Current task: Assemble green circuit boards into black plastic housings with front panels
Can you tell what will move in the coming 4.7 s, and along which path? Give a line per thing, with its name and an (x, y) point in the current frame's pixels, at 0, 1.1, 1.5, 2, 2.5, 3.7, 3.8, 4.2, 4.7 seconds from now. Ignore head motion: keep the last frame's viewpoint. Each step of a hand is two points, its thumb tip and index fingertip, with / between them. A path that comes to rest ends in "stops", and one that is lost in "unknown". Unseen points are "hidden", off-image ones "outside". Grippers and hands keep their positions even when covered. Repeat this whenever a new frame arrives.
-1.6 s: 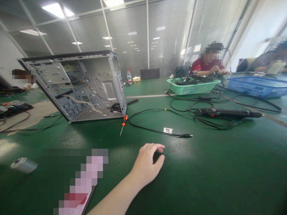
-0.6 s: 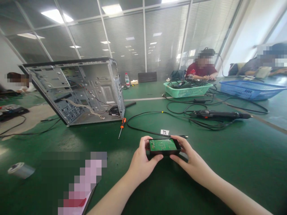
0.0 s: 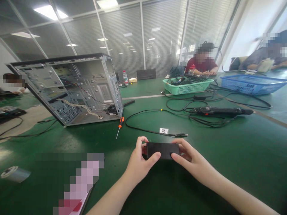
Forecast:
black plastic housing: (163, 151) (166, 150) (166, 150) (168, 153) (166, 150) (167, 155) (166, 156) (167, 155) (157, 156)
green circuit board: hidden hidden (165, 143) (165, 156) (164, 156) (166, 150) (165, 151) (166, 153) (163, 152)
left hand: (159, 153)/(149, 145) (158, 150)/(153, 147) (161, 156)/(153, 139) (153, 160)/(161, 146) (158, 158)/(158, 141) (165, 164)/(158, 151) (164, 164)/(157, 151) (160, 164)/(158, 147) (161, 164)/(158, 147)
right hand: (171, 153)/(171, 147) (179, 144)/(173, 147) (179, 155)/(175, 142) (173, 159)/(168, 143) (173, 157)/(169, 140) (175, 147)/(172, 146) (174, 150)/(171, 145) (173, 156)/(170, 146) (157, 155)/(156, 149)

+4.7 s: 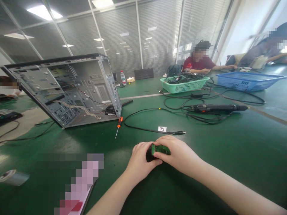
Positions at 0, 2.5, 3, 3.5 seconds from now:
black plastic housing: (156, 153) (166, 152) (165, 146) (168, 156)
left hand: (160, 161)/(156, 145) (157, 157)/(157, 144) (153, 151)/(153, 136) (154, 146)/(154, 157)

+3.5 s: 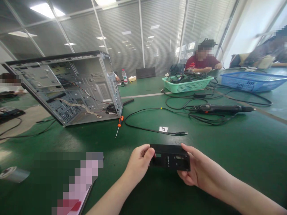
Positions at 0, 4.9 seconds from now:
left hand: (155, 147)/(155, 158) (154, 156)/(162, 149)

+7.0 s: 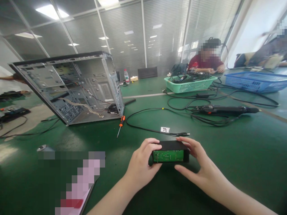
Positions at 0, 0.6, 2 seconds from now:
black plastic housing with green circuit board: (170, 153) (169, 155) (177, 160)
left hand: (158, 161)/(162, 149) (163, 159)/(154, 149) (160, 147)/(158, 157)
right hand: (179, 160)/(179, 140) (181, 153)/(173, 148) (179, 150)/(181, 164)

